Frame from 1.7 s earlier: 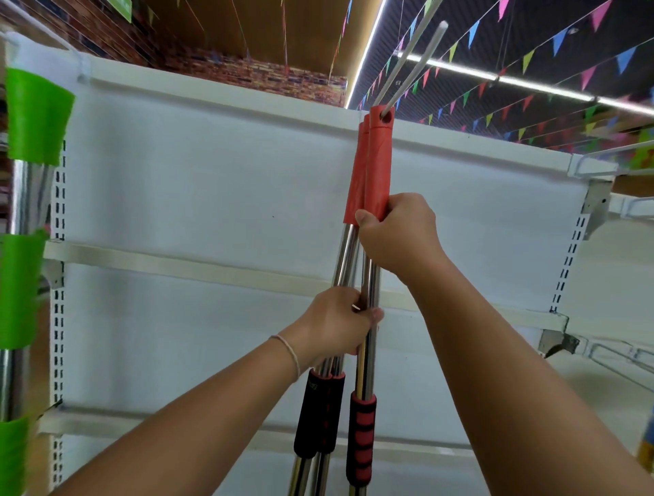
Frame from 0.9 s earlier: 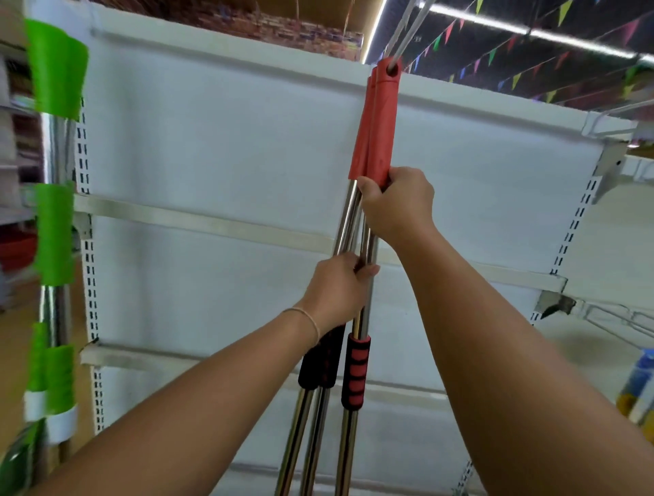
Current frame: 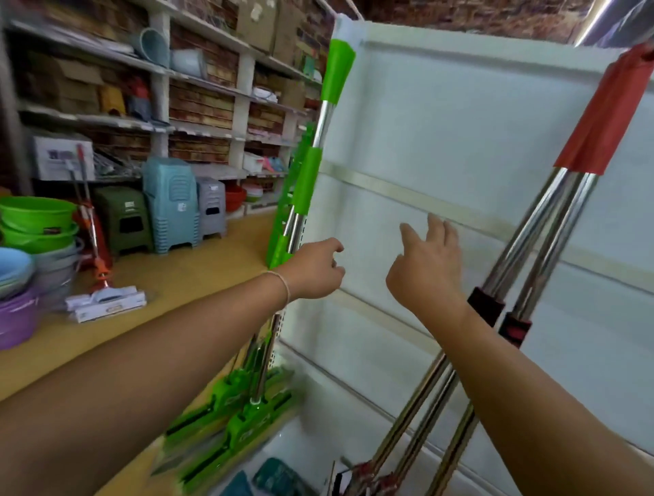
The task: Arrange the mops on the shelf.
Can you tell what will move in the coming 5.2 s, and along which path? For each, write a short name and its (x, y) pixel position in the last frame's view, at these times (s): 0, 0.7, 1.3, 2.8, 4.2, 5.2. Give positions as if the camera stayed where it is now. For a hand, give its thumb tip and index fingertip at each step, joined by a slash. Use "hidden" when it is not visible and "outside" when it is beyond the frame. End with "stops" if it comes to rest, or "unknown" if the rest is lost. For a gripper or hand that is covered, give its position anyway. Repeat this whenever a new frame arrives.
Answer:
left hand: (342, 266)/(341, 248) (18, 202)/(19, 192) outside (54, 133)/(51, 132) (93, 144)/(91, 143) (68, 152)/(67, 155)
right hand: (404, 259)/(407, 222) (100, 207)/(116, 171) outside/(20, 142) (83, 126)/(93, 119) (119, 140)/(120, 135) (86, 152)/(85, 152)

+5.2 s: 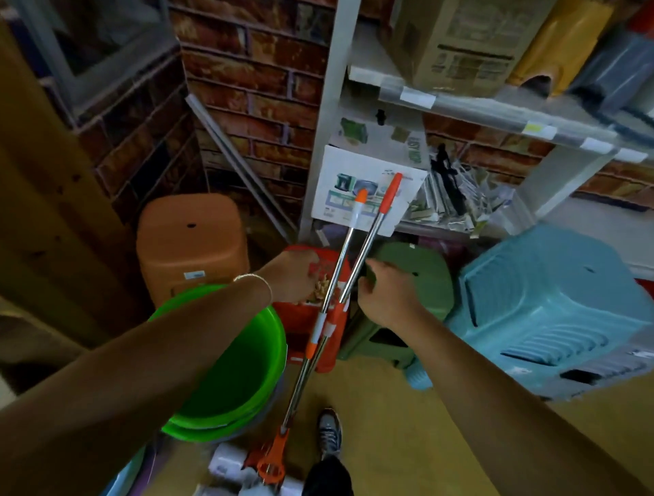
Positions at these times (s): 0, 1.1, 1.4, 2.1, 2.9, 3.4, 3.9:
orange sponge mop with grey and orange grip: (314, 343) (305, 356) (305, 356) (300, 394) (279, 483) outside outside
left hand: (313, 270)/(313, 267) (333, 247)/(330, 238) (338, 245)/(333, 235) (355, 291)/(344, 299) (341, 460)/(328, 473) outside outside
right hand: (361, 284)/(362, 272) (346, 216)/(351, 219) (348, 213)/(350, 219) (350, 230)/(351, 236) (311, 388)/(322, 430) outside unknown

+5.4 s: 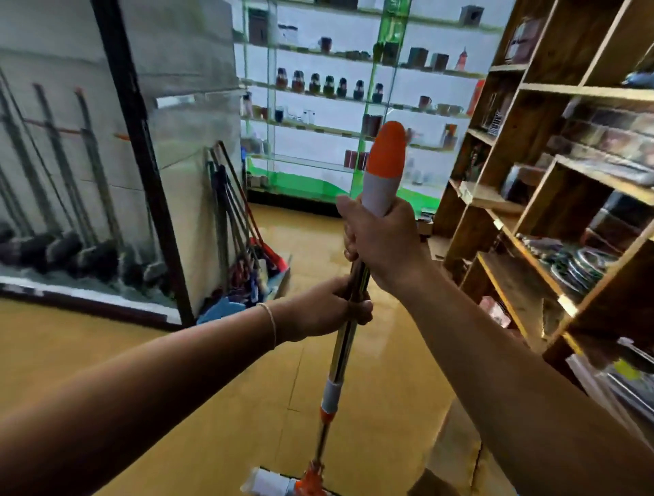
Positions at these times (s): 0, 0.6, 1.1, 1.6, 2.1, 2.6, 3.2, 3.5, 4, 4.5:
orange sponge mop with grey and orange grip: (331, 397) (273, 272) (152, 241) (57, 210) (11, 182) outside outside outside outside outside
left hand: (369, 303)/(372, 305) (281, 203)/(281, 211) (162, 178)/(168, 183) (57, 151)/(64, 158) outside/(3, 145) outside outside outside outside outside
right hand: (339, 200)/(350, 220) (238, 136)/(247, 145) (116, 123)/(124, 126) outside/(3, 94) outside outside outside outside outside outside

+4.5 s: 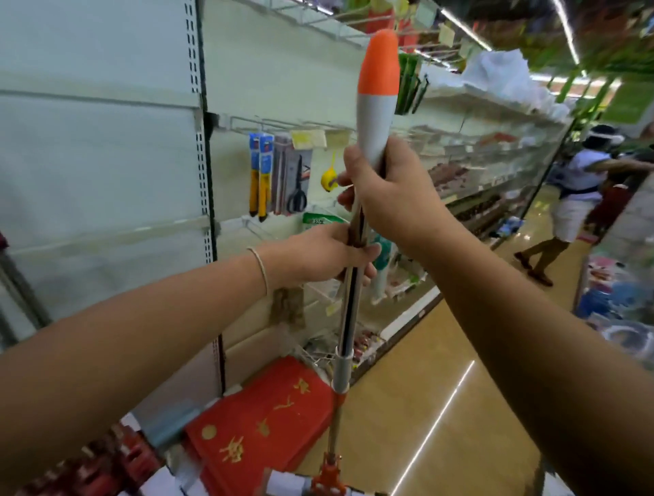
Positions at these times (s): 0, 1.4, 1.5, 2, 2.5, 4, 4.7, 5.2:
orange sponge mop with grey and orange grip: (341, 373) (246, 191) (246, 180) (248, 169) (249, 173) (215, 182) (207, 181) (212, 177)
left hand: (378, 248)/(372, 264) (242, 80)/(238, 86) (241, 69)/(237, 75) (237, 52)/(241, 56) (238, 63)/(242, 67) (192, 54)/(194, 71) (182, 58)/(175, 76) (166, 111)/(154, 106)
right hand: (346, 145)/(352, 158) outside outside outside outside outside outside outside

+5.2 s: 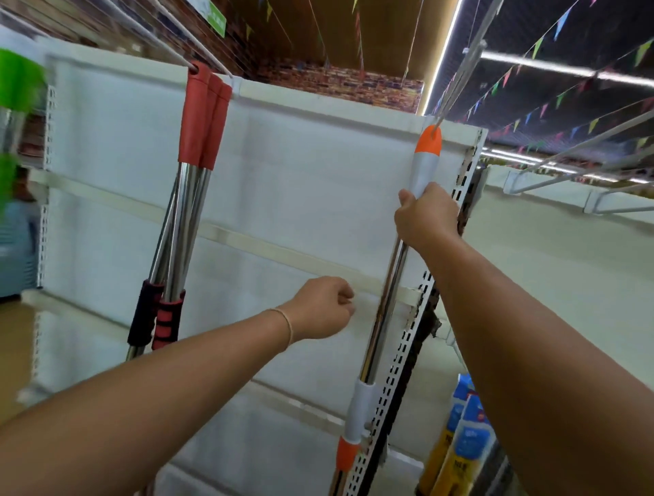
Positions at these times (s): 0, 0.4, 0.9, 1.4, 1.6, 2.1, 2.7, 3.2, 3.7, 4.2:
left hand: (354, 304)/(352, 294) (289, 263)/(286, 250) outside/(11, 206) outside outside outside outside outside outside outside
right hand: (405, 190)/(415, 199) (383, 241)/(380, 217) (88, 221)/(115, 199) outside outside outside outside outside outside outside

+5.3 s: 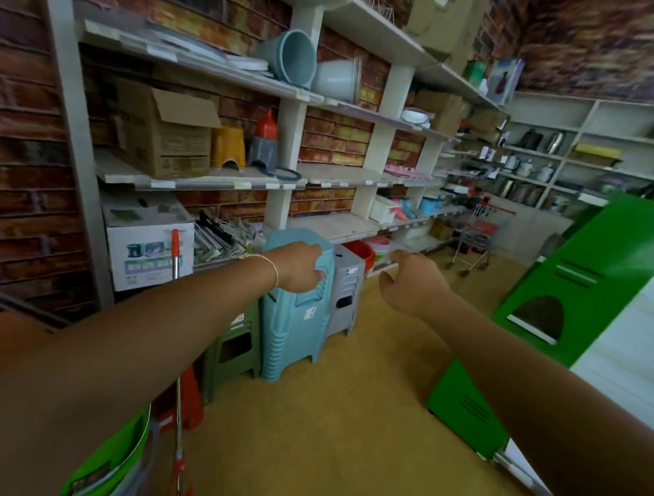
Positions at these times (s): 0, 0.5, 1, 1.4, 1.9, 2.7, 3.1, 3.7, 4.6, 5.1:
sponge mop with slim red-orange grip: (178, 384) (178, 384) (178, 384) (178, 384) (178, 384) (175, 392) (175, 403) (173, 421) (189, 442) (173, 489)
left hand: (326, 270)/(318, 247) (282, 256)/(277, 250) (226, 244)/(213, 236) (185, 250)/(177, 243) (176, 260)/(166, 257) (165, 274)/(154, 276) (182, 268)/(178, 275) (189, 283)/(185, 285) (226, 312)/(224, 315) (199, 352)/(193, 360)
right hand: (381, 272)/(390, 261) (324, 243)/(330, 234) (270, 227)/(272, 223) (226, 232)/(228, 229) (195, 245)/(197, 245) (168, 246)/(171, 249) (170, 246)/(176, 248) (165, 256)/(171, 259) (221, 273)/(224, 276) (189, 312)/(197, 314)

